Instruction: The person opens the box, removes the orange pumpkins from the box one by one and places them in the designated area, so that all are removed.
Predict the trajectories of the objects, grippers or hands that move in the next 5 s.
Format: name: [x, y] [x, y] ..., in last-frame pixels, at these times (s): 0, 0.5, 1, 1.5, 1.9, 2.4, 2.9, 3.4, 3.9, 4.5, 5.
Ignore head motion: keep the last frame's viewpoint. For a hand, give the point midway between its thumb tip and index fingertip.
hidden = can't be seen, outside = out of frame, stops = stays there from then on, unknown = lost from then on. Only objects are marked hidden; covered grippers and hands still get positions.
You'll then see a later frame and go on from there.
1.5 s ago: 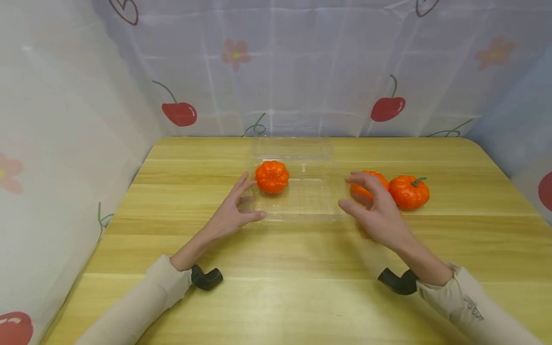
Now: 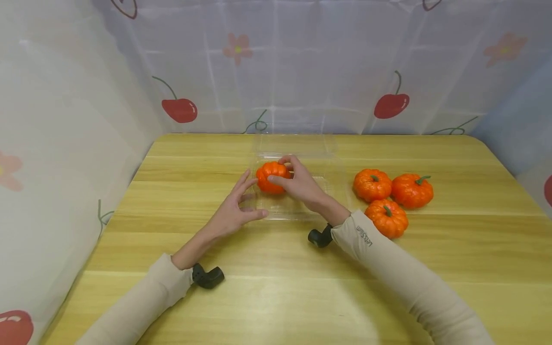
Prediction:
small orange pumpkin: [273, 177] [274, 180] [274, 180] [276, 173] [280, 175] [286, 181] [298, 190] [316, 197] [333, 202] [367, 204] [403, 210]
right hand: [275, 170] [277, 169] [277, 171] [281, 164] [281, 171] [288, 179] [299, 183] [319, 196] [334, 198] [369, 202] [403, 203]

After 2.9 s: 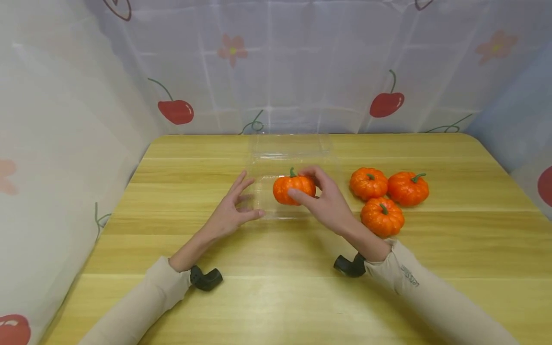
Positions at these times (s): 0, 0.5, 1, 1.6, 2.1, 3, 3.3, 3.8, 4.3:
small orange pumpkin: [294, 190] [312, 196] [329, 201] [363, 202] [398, 208] [430, 212] [428, 216] [420, 216] [419, 216]
right hand: [295, 183] [315, 196] [331, 197] [364, 201] [398, 201] [431, 208] [424, 214] [422, 212] [419, 213]

